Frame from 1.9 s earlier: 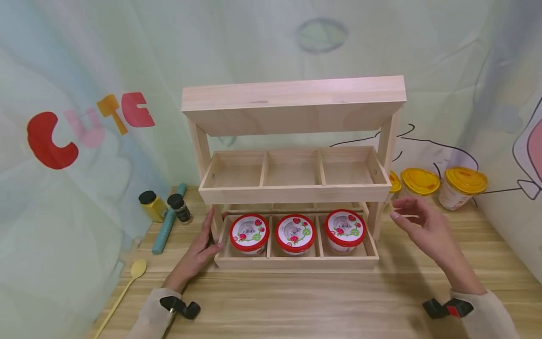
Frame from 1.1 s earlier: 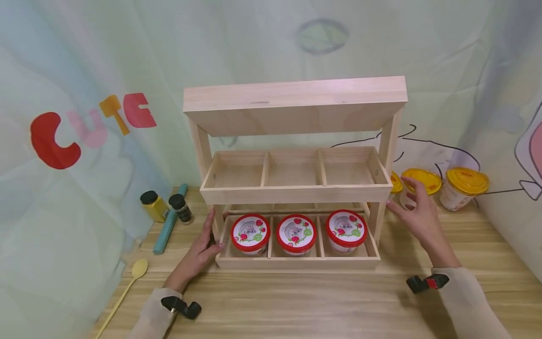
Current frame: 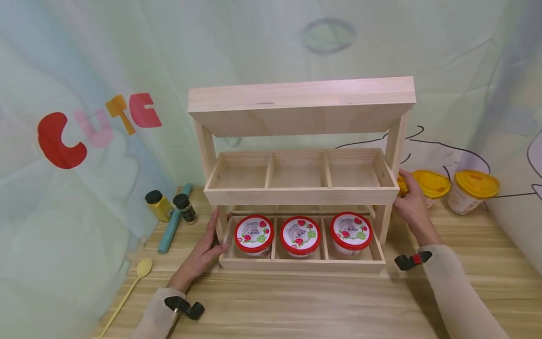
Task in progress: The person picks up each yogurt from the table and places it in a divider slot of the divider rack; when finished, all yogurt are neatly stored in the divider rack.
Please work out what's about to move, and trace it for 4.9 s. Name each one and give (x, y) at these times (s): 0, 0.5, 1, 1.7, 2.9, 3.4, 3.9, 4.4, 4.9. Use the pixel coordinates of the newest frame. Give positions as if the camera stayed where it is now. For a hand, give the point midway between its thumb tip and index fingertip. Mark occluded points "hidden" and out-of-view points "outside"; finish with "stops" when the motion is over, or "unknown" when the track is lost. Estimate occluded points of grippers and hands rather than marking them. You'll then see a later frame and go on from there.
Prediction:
yellow-lidded yogurt cup: (401, 189) (401, 189) (402, 182) (409, 172) (429, 163) (429, 162) (435, 154) (428, 147) (396, 147)
right hand: (377, 179) (379, 187) (381, 183) (391, 170) (416, 158) (414, 160) (424, 153) (415, 145) (383, 145)

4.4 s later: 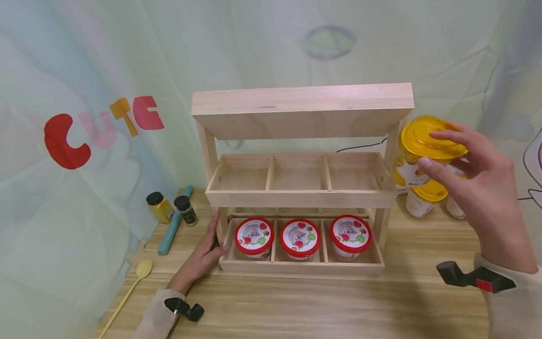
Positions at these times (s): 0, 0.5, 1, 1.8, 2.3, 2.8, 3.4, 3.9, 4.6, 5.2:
yellow-lidded yogurt cup: (425, 151) (394, 151) (355, 149) (308, 147) (283, 147) (261, 150) (246, 160) (242, 163) stops
right hand: (413, 149) (382, 148) (344, 149) (299, 150) (272, 150) (250, 153) (231, 162) (228, 165) (230, 161) (266, 155)

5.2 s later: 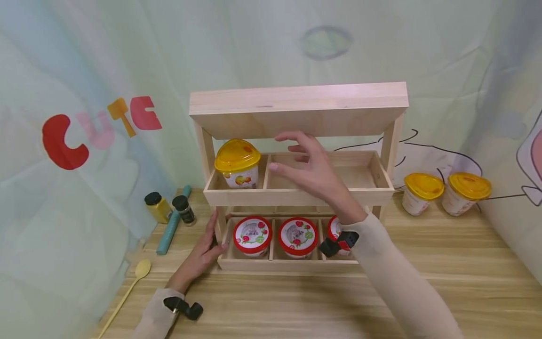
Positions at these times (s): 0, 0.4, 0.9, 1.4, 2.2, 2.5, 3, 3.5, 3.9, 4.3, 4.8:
right hand: (264, 154) (293, 156) (328, 158) (355, 161) (398, 162) (406, 165) (412, 171) (411, 175) (406, 179) stops

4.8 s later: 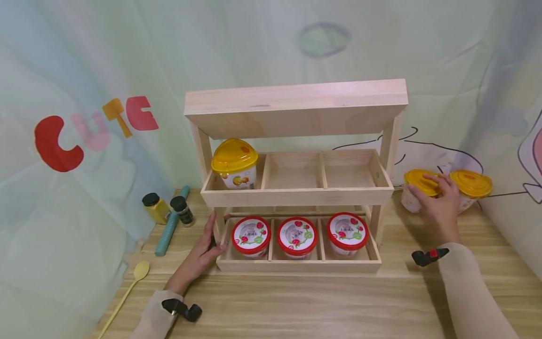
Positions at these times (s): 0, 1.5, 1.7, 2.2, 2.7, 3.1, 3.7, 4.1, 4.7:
yellow-lidded yogurt cup: (419, 190) (438, 155) (439, 153) (433, 146) (391, 146) (355, 147) (319, 152) (303, 158) (296, 161)
right hand: (406, 180) (425, 146) (425, 144) (421, 140) (380, 143) (345, 145) (308, 150) (289, 157) (280, 161)

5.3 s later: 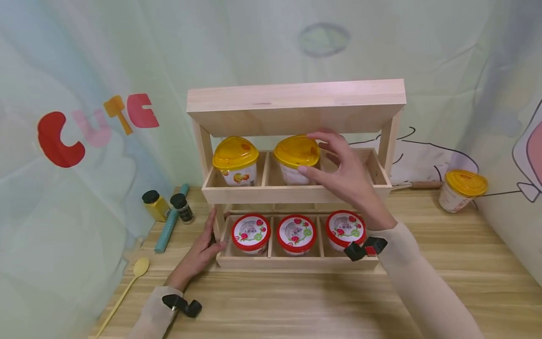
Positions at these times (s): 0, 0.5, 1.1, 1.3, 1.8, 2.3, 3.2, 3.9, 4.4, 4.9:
yellow-lidded yogurt cup: (461, 190) (461, 190) (461, 190) (461, 190) (461, 190) (461, 190) (460, 189) (459, 188) (461, 172) (467, 167)
right hand: (293, 154) (343, 145) (392, 143) (401, 145) (419, 152) (433, 157) (444, 175) (441, 174) (446, 161) (450, 157)

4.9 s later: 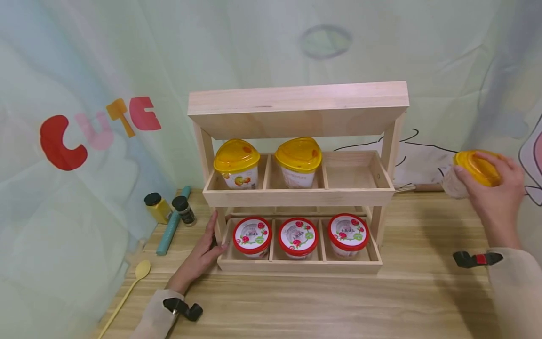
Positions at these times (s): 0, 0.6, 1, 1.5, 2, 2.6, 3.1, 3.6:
yellow-lidded yogurt cup: (472, 173) (476, 167) (477, 159) (454, 157) (406, 159) (367, 157) (352, 161) (347, 160)
right hand: (454, 159) (457, 153) (460, 146) (436, 147) (395, 148) (355, 149) (337, 153) (332, 153)

